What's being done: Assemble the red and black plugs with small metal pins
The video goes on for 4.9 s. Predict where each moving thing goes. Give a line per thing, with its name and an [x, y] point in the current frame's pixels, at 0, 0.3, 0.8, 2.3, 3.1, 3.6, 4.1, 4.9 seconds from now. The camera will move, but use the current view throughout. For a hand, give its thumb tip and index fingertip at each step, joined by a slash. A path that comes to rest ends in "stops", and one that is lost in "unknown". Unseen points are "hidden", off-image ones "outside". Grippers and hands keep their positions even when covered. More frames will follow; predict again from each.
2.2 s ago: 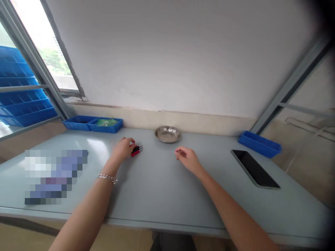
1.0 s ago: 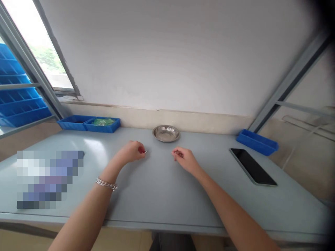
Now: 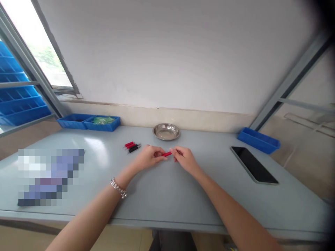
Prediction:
red plug: [167, 154] [166, 153] [167, 154] [168, 154] [169, 152] [159, 141] [146, 135] [128, 142]
small metal pin: [172, 153] [171, 152] [172, 153] [172, 153] [174, 150] [189, 138] [181, 145] hidden
left hand: [168, 159]/[165, 158] [165, 155]/[164, 160] [165, 156]/[164, 161] [165, 154]/[162, 161] [166, 152]/[162, 161] [157, 141]/[157, 149] [144, 138]/[144, 136] [124, 142]/[126, 142]
right hand: [171, 149]/[175, 159] [171, 151]/[173, 156] [170, 151]/[173, 154] [171, 156]/[171, 152] [174, 152]/[174, 151] [189, 140]/[188, 138] [181, 146]/[180, 145] [182, 150]/[180, 152]

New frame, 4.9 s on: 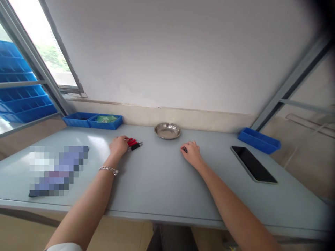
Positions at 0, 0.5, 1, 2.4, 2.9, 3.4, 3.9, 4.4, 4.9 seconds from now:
left hand: [126, 140]/[128, 140] [128, 141]/[129, 140] [129, 140]/[129, 141] [131, 140]/[130, 140] [141, 146]/[139, 146] [142, 150]/[141, 148] [139, 150]/[139, 148] [138, 150]/[137, 146] [142, 152]/[142, 152]
right hand: [182, 149]/[181, 151] [184, 150]/[181, 149] [184, 151]/[182, 150] [186, 153]/[183, 152] [185, 148]/[186, 143] stops

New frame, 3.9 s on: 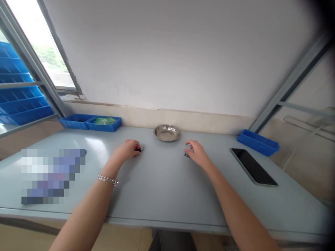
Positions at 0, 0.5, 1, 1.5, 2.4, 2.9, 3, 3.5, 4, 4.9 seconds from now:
black plug: [139, 150] [140, 150] [141, 151] [140, 150] [165, 156] [168, 155] [168, 154] [168, 153] [168, 151] [163, 142]
small metal pin: hidden hidden hidden [143, 148] hidden hidden hidden [173, 153] [173, 151] [178, 147]
left hand: [139, 152]/[138, 150] [138, 152]/[136, 148] [142, 154]/[142, 154] [139, 153]/[138, 151] [165, 159]/[167, 160] [165, 156]/[164, 159] [165, 156]/[162, 161] [165, 154]/[163, 159] [165, 150]/[162, 158] [159, 142]/[159, 150]
right hand: [186, 149]/[186, 146] [186, 149]/[185, 146] [186, 150]/[184, 147] [185, 150]/[184, 147] [168, 154]/[170, 157] [172, 150]/[178, 153] [172, 150]/[177, 153] [172, 151]/[177, 152] [173, 150]/[177, 151] [177, 147]/[181, 148]

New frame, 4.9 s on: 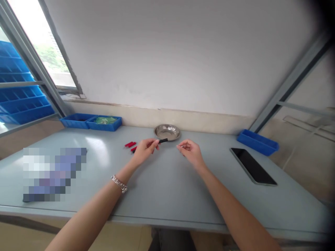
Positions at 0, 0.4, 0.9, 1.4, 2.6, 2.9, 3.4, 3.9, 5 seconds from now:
black plug: [163, 141] [162, 139] [162, 139] [162, 139] [162, 139] [162, 139] [162, 140] [168, 149] [131, 132]
left hand: [160, 141]/[159, 149] [158, 139]/[157, 148] [158, 139]/[158, 147] [158, 140]/[157, 148] [158, 140]/[156, 147] [158, 140]/[157, 147] [158, 140]/[156, 148] [164, 148]/[160, 157] [128, 134]/[129, 134]
right hand: [177, 146]/[181, 147] [181, 145]/[179, 144] [179, 149]/[178, 149] [181, 150]/[180, 150] [183, 151]/[182, 152] [182, 151]/[181, 152] [180, 149]/[181, 149] [173, 149]/[171, 151] [175, 149]/[173, 150]

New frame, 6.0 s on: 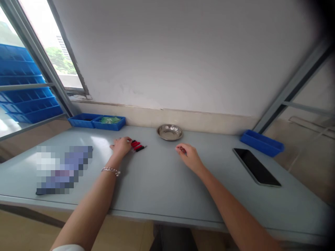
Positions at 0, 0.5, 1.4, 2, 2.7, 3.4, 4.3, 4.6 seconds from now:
black plug: [140, 149] [140, 149] [143, 148] [142, 148] [160, 151] [170, 152] stops
small metal pin: [146, 146] [146, 146] [146, 146] [146, 146] [164, 150] [176, 152] stops
left hand: [130, 141]/[131, 142] [135, 142]/[133, 142] [147, 152]/[146, 149] [141, 150]/[140, 148] [156, 154]/[156, 154] [168, 154]/[166, 156] [168, 153]/[165, 159] [167, 153]/[164, 159]

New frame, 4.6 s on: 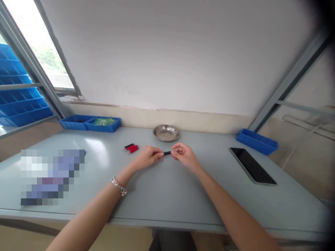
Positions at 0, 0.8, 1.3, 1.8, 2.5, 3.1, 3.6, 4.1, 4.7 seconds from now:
black plug: [167, 153] [167, 153] [167, 152] [167, 154] [167, 152] [162, 147] [146, 133] [126, 139] [129, 143]
small metal pin: [172, 152] [172, 151] [173, 152] [173, 151] [173, 151] [179, 147] [185, 143] hidden hidden
left hand: [164, 154]/[161, 161] [164, 154]/[160, 162] [164, 154]/[160, 161] [164, 155]/[161, 159] [164, 152]/[160, 160] [159, 145]/[156, 157] [143, 136]/[141, 137] [122, 141]/[121, 141] [124, 144]/[126, 143]
right hand: [171, 151]/[174, 151] [171, 152]/[173, 150] [172, 150]/[174, 152] [170, 152]/[175, 153] [172, 152]/[175, 151] [177, 149]/[179, 149] [186, 143]/[184, 142] [182, 151]/[179, 151] [181, 152]/[180, 150]

